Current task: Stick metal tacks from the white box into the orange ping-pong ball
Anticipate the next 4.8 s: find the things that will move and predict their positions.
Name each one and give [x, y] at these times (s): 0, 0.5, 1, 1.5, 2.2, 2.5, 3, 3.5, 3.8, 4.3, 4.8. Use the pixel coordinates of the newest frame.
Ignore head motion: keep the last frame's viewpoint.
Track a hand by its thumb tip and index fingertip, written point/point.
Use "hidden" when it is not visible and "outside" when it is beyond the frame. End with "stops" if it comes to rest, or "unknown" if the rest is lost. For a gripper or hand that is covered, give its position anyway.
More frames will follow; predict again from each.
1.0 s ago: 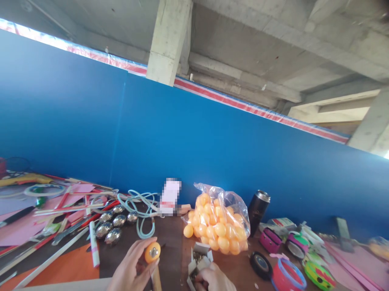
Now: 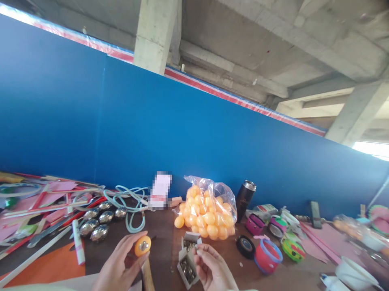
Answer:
orange ping-pong ball studded with tacks: [143, 246] [143, 246] [148, 251] [151, 256] [153, 260] [153, 261] stops
left hand: [145, 250]/[146, 235] [147, 250]/[147, 235] [152, 257]/[154, 239] [153, 263]/[158, 243] [155, 265]/[159, 245] [155, 268]/[160, 246] [155, 269]/[161, 248] stops
right hand: [198, 249]/[200, 250] [198, 249]/[197, 251] [196, 249]/[198, 254] [199, 252]/[202, 255] [192, 264]/[186, 264] [191, 265]/[185, 266] [194, 262]/[188, 269] [195, 261]/[190, 265] [193, 266]/[187, 271] [191, 266]/[184, 267] [190, 266]/[184, 268]

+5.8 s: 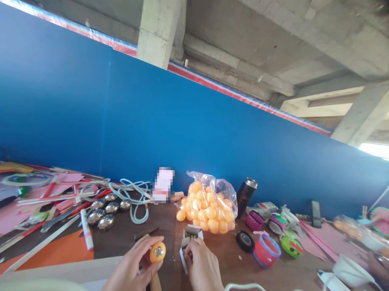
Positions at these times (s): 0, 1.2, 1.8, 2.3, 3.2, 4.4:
orange ping-pong ball studded with tacks: [157, 252] [157, 252] [158, 251] [160, 253] [161, 264] [163, 267]
small white box of tacks: [185, 259] [189, 249] stops
metal tack: hidden [193, 238] [190, 246] [182, 254] [174, 261] [170, 267]
left hand: [157, 258]/[163, 240] [157, 258]/[164, 240] [159, 257]/[163, 239] [163, 259]/[164, 242] [164, 273]/[171, 254] [164, 275]/[171, 258]
right hand: [193, 254]/[187, 259] [195, 238]/[195, 244] [192, 243]/[191, 244] [185, 252]/[183, 256] [178, 263]/[176, 260] [172, 265]/[173, 270]

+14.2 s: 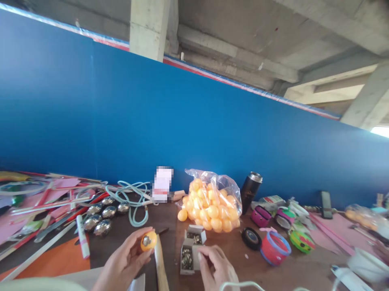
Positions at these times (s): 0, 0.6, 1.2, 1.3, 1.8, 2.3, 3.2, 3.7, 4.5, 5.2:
orange ping-pong ball studded with tacks: [148, 241] [150, 252] [151, 254] [152, 255] [151, 258] stops
left hand: [153, 247]/[153, 232] [155, 256]/[157, 241] [154, 261]/[158, 243] [155, 263]/[159, 245] [157, 264]/[160, 248] [157, 265]/[161, 249] [157, 266]/[161, 249] stops
right hand: [201, 255]/[195, 254] [193, 258]/[186, 260] [195, 255]/[191, 259] [194, 256]/[188, 259] [194, 259]/[189, 263] [196, 249]/[193, 256] [190, 252]/[185, 252] [187, 245]/[182, 253] [165, 269]/[169, 268] [170, 267]/[171, 269]

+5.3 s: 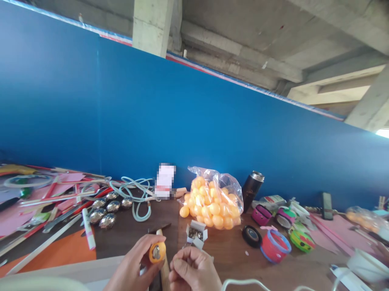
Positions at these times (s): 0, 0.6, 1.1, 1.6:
orange ping-pong ball studded with tacks: [157, 252] [162, 259] stops
left hand: [158, 259]/[164, 242] [162, 267]/[169, 247] [160, 269]/[172, 249] [160, 270]/[171, 250]

